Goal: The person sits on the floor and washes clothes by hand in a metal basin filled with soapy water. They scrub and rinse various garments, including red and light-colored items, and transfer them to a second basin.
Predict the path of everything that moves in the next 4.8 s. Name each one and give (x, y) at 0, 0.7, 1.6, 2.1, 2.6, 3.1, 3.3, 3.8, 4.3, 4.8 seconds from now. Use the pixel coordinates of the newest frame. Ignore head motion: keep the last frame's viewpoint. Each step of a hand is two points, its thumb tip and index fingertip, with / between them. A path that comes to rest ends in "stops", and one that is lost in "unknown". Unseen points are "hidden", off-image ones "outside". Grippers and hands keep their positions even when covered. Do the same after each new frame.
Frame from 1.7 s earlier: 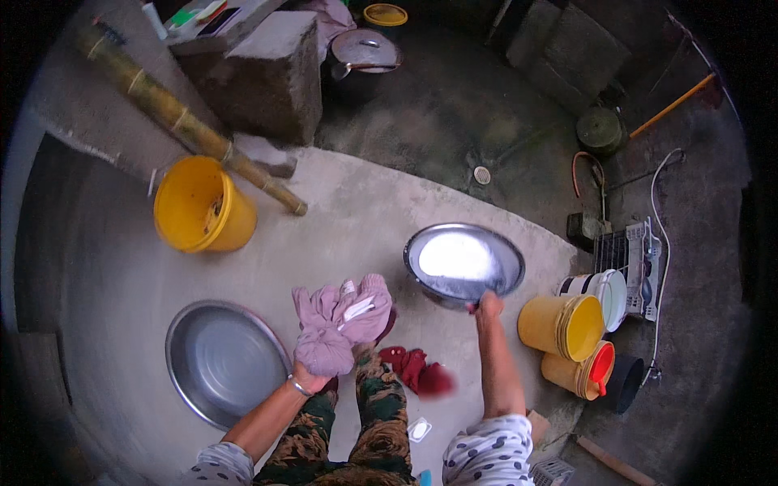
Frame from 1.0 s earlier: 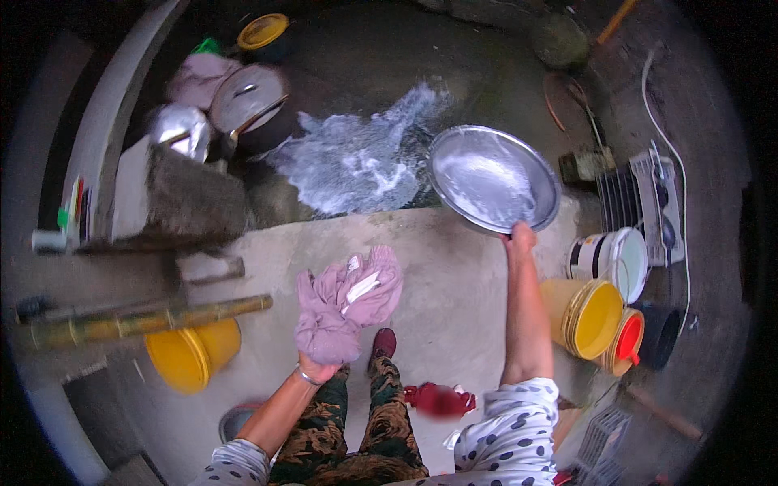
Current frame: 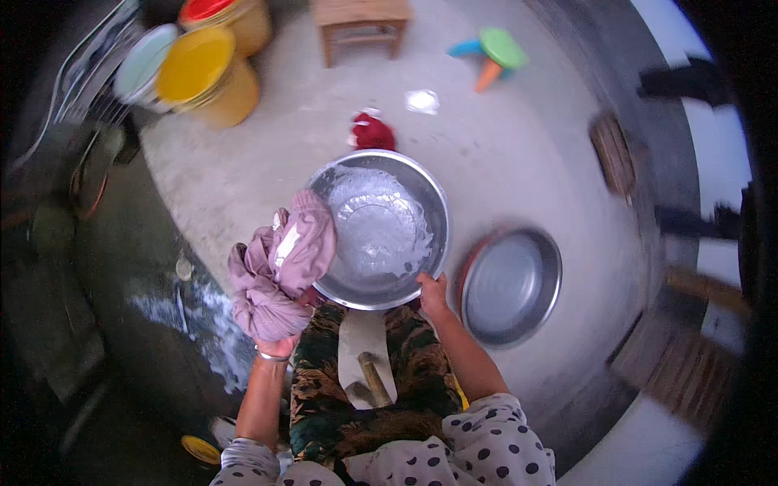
small steel basin: (376, 228) (444, 310) (431, 315) (424, 310) (409, 290) (396, 278) (392, 283) (312, 244) (180, 209) (160, 226)
light pink garment: (281, 270) (274, 259) (300, 232) (362, 257) (390, 297) (389, 287) stops
left hand: (233, 296)/(261, 277) (222, 251)/(259, 258) (269, 221)/(294, 230) (341, 247)/(362, 249) (388, 293)/(399, 273) (365, 242)/(376, 233) (358, 250)/(372, 239) (255, 236)/(263, 215) (144, 235)/(144, 231) (136, 258)/(134, 255)
right hand: (418, 274)/(423, 265) (436, 356)/(450, 355) (421, 356)/(447, 359) (420, 350)/(445, 350) (400, 334)/(407, 331) (387, 325)/(390, 325) (384, 334)/(391, 335) (337, 311)/(341, 309) (223, 244)/(223, 242) (187, 240)/(189, 236)

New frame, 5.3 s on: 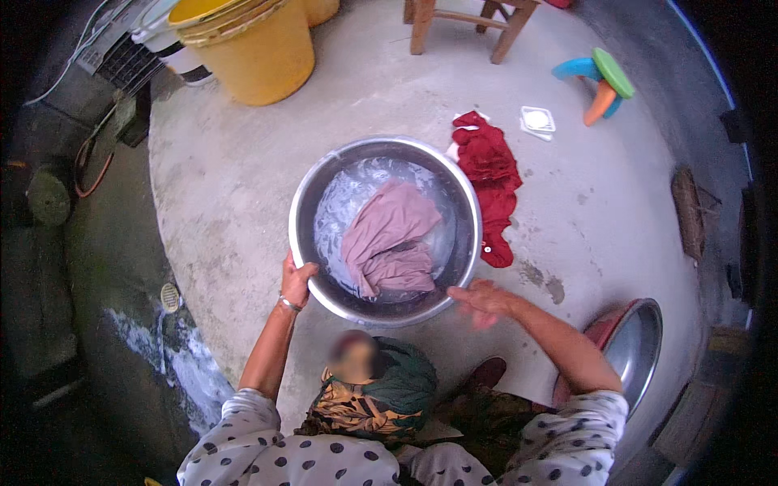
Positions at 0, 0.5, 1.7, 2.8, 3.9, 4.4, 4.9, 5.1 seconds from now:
light pink garment: (391, 241) (384, 251) (378, 226) (389, 234) (373, 224) (395, 229) (374, 247) (377, 253)
left hand: (316, 265)/(310, 245) (360, 245)/(346, 224) (365, 202)/(356, 196) (377, 226)/(387, 195) (356, 184)/(359, 180) (360, 172)/(368, 175) (363, 224)/(356, 209) (365, 242)/(358, 228)
right hand: (458, 302)/(464, 308) (368, 226)/(373, 206) (384, 191)/(390, 202) (415, 192)/(411, 180) (384, 208)/(387, 191) (419, 216)/(432, 213) (364, 241)/(372, 215) (370, 256)/(368, 235)

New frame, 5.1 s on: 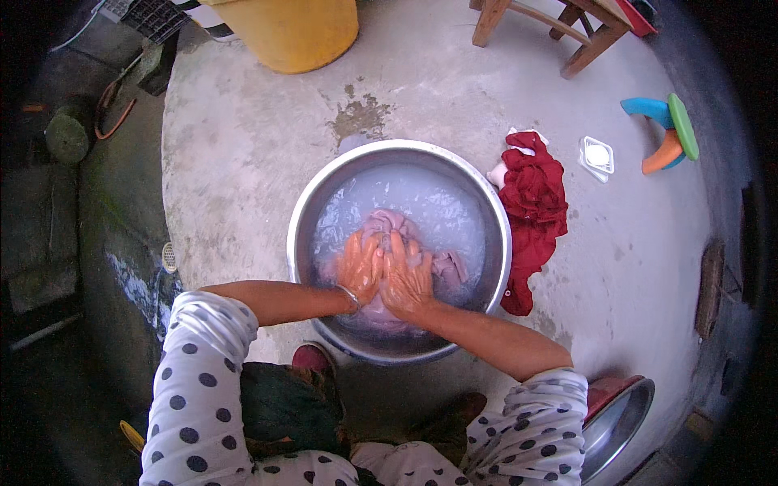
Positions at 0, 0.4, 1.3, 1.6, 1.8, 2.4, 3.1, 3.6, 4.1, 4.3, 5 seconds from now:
light pink garment: (391, 267) (398, 256) (392, 263) (380, 269) (384, 267) (384, 266) (381, 259) (389, 274) (377, 274) (372, 270) (375, 260)
left hand: (380, 254)/(375, 235) (394, 196)/(386, 186) (377, 219)/(372, 209) (394, 285)/(384, 266) (386, 280)/(381, 268) (398, 204)/(393, 214) (355, 198)/(342, 192) (387, 287)/(379, 243) (383, 286)/(380, 257) (390, 257)/(388, 241) (368, 225)/(381, 200)
right hand: (381, 273)/(384, 248) (398, 205)/(402, 206) (397, 232)/(410, 211) (382, 289)/(398, 254) (379, 286)/(392, 256) (406, 210)/(406, 223) (399, 221)/(432, 194) (408, 267)/(421, 234) (395, 266)/(398, 247) (396, 235)/(404, 231) (399, 281)/(410, 251)

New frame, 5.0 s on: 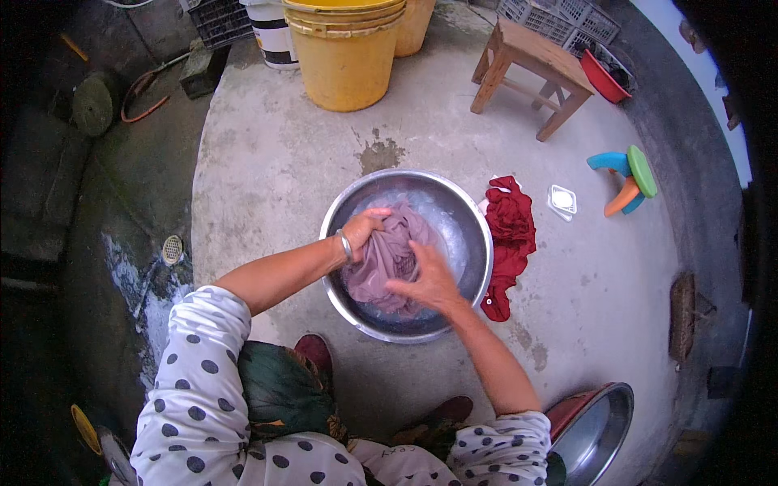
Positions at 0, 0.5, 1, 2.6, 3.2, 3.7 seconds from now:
light pink garment: (387, 258) (405, 254) (378, 232) (575, 165) (421, 241) (542, 176)
left hand: (386, 228)/(396, 214) (400, 240)/(396, 218) (352, 163)/(371, 162) (404, 183)/(420, 163) (393, 273)/(403, 196) (420, 291)/(435, 270)
right hand: (407, 269)/(417, 247) (425, 217)/(418, 208) (416, 241)/(417, 223) unknown

